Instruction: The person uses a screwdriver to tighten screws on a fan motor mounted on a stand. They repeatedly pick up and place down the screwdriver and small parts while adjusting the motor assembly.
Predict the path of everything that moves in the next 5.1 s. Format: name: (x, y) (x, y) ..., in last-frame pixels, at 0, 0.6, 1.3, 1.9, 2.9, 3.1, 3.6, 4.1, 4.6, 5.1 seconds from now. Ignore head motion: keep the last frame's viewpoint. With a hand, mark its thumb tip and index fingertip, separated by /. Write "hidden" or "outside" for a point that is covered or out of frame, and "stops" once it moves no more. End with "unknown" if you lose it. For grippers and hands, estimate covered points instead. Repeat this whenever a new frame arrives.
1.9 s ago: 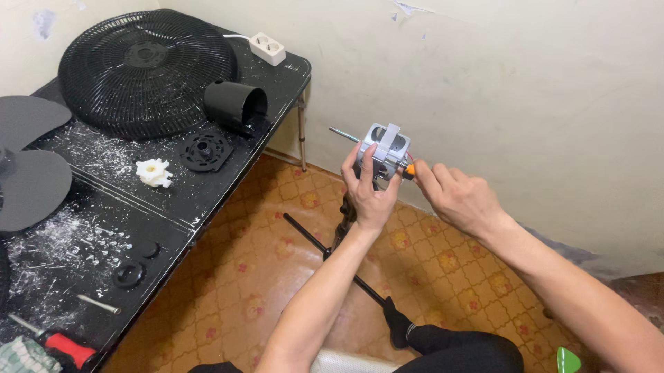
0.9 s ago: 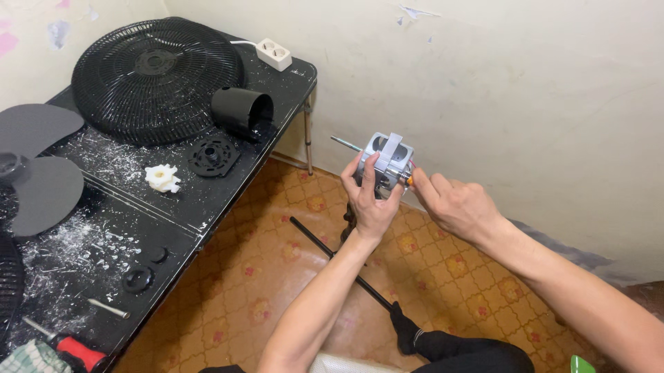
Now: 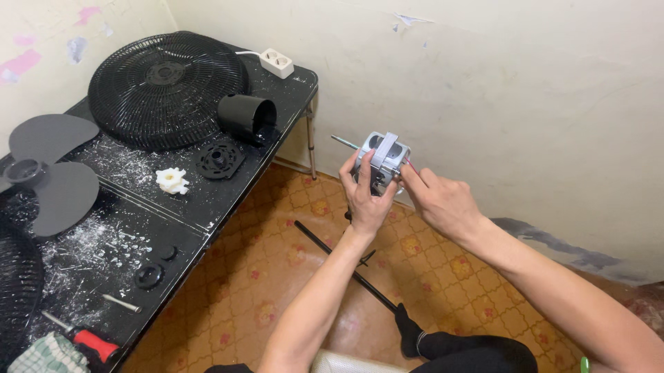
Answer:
orange-handled screwdriver: (432, 172) (449, 170) (409, 163) (428, 155) (398, 175) (390, 174) (397, 176) (404, 175) stops
silver fan motor on a stand: (384, 155) (376, 161) (370, 161) (377, 151) (365, 171) (360, 171) (366, 174) stops
left hand: (398, 179)/(371, 150) (363, 175)/(348, 146) (366, 167)/(354, 142) (378, 168)/(351, 126) (355, 188)/(350, 163) (347, 190)/(344, 164) (352, 195)/(349, 167) (358, 200)/(343, 162) (357, 191)/(342, 161) (349, 194)/(344, 163)
right hand: (411, 185)/(405, 166) (435, 172)/(445, 167) (386, 181)/(394, 160) (409, 163)/(420, 154) (373, 181)/(385, 163) (368, 182)/(374, 157) (374, 187)/(381, 163) (377, 190)/(397, 177) (381, 186)/(380, 152) (380, 190)/(387, 171)

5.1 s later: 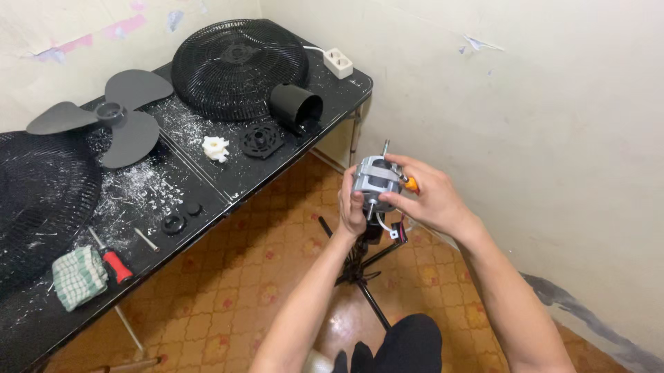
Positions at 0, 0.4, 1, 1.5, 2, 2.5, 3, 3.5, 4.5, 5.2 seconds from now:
orange-handled screwdriver: (411, 184) (393, 193) (367, 199) (386, 197) (405, 178) (386, 184) (206, 173) (127, 181) hidden hidden
left hand: (355, 194)/(362, 166) (347, 195)/(355, 167) (347, 191)/(357, 166) (347, 195)/(360, 172) (350, 190)/(361, 168) (354, 187)/(359, 164) (252, 174)/(270, 157) (184, 190)/(181, 184) (131, 235)/(120, 230) (128, 231)/(113, 223)
right hand: (383, 198)/(396, 182) (373, 200)/(377, 164) (369, 199)/(375, 162) (373, 202)/(384, 185) (375, 198)/(381, 162) (375, 197)/(385, 173) (279, 154)/(282, 158) (187, 173)/(187, 170) (216, 194)/(218, 185) (214, 192)/(215, 183)

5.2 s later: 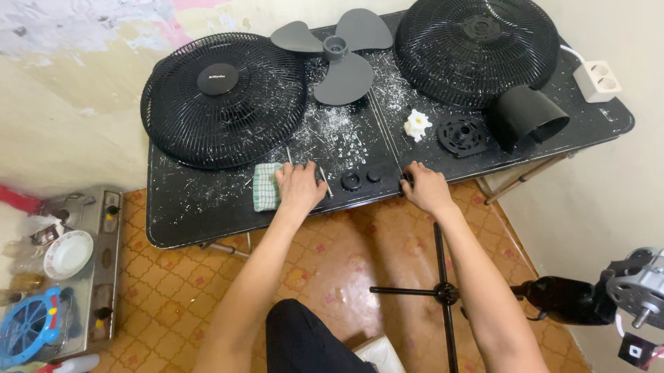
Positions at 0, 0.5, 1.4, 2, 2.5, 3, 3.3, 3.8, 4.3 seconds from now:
thin silver screw: hidden hidden hidden (355, 149) (370, 145) (424, 170) (435, 181) (504, 221) outside
left hand: (320, 182)/(311, 168) (317, 148)/(321, 143) (331, 140)/(327, 136) (353, 151)/(354, 122) (358, 147)/(359, 116) (332, 139)/(333, 131) (334, 139)/(333, 137) (378, 126)/(377, 121) (588, 213)/(591, 213)
right hand: (404, 181)/(408, 172) (405, 182)/(409, 172) (407, 183)/(409, 171) (367, 154)/(368, 144) (379, 145)/(381, 143) (429, 178)/(429, 168) (441, 189)/(441, 178) (514, 237)/(519, 226) outside

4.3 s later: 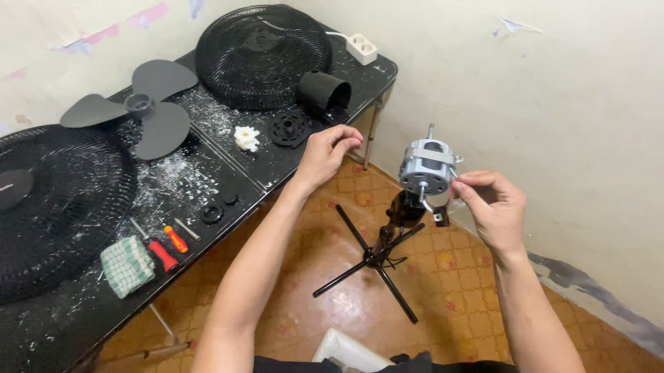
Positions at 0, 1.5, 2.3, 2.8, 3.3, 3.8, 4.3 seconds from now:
thin silver screw: (453, 176) (475, 165) (469, 168) (462, 173) (401, 177) (345, 181) (295, 185)
left hand: (354, 140)/(357, 138) (450, 153)/(454, 152) (457, 163)/(462, 146) (460, 172)/(462, 129) (369, 161)/(365, 126) (164, 217)/(157, 222) (174, 237)/(154, 244)
right hand: (458, 186)/(462, 182) (466, 171)/(466, 157) (479, 173)/(478, 164) (467, 175)/(465, 166) (403, 158)/(405, 153) (298, 185)/(297, 178) (302, 185)/(300, 179)

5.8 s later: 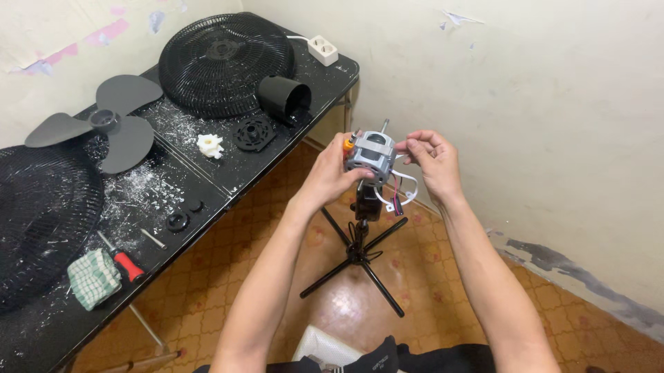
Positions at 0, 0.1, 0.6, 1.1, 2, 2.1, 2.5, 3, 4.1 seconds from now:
thin silver screw: (400, 146) (396, 150) (382, 158) (383, 160) (380, 162) (380, 161) (380, 161) (378, 162) (373, 164)
right hand: (411, 141)/(409, 138) (406, 146)/(404, 142) (389, 160)/(388, 155) (389, 161)/(389, 157) (385, 167)/(383, 163) (385, 164)/(384, 159) (385, 165)/(386, 161) (381, 167)/(382, 157) (381, 166)/(378, 161)

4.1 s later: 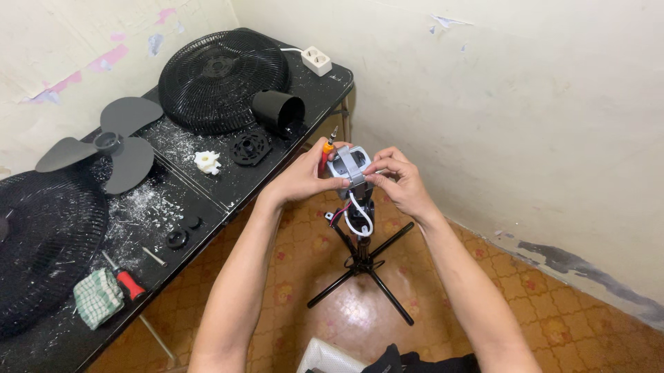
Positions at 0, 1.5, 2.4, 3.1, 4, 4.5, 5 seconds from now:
orange-handled screwdriver: (327, 150) (313, 187) (332, 170) (339, 170) (338, 173) (340, 174) (344, 171)
silver fan motor on a stand: (350, 166) (351, 158) (357, 147) (364, 147) stops
left hand: (348, 187)/(340, 154) (316, 193)/(310, 182) (334, 177)/(330, 166) (343, 176)/(336, 164) (344, 176)/(338, 170) (347, 181)/(337, 173) (345, 181)/(341, 167)
right hand: (369, 178)/(367, 173) (340, 184)/(367, 162) (352, 172)/(377, 150) (358, 172)/(383, 149) stops

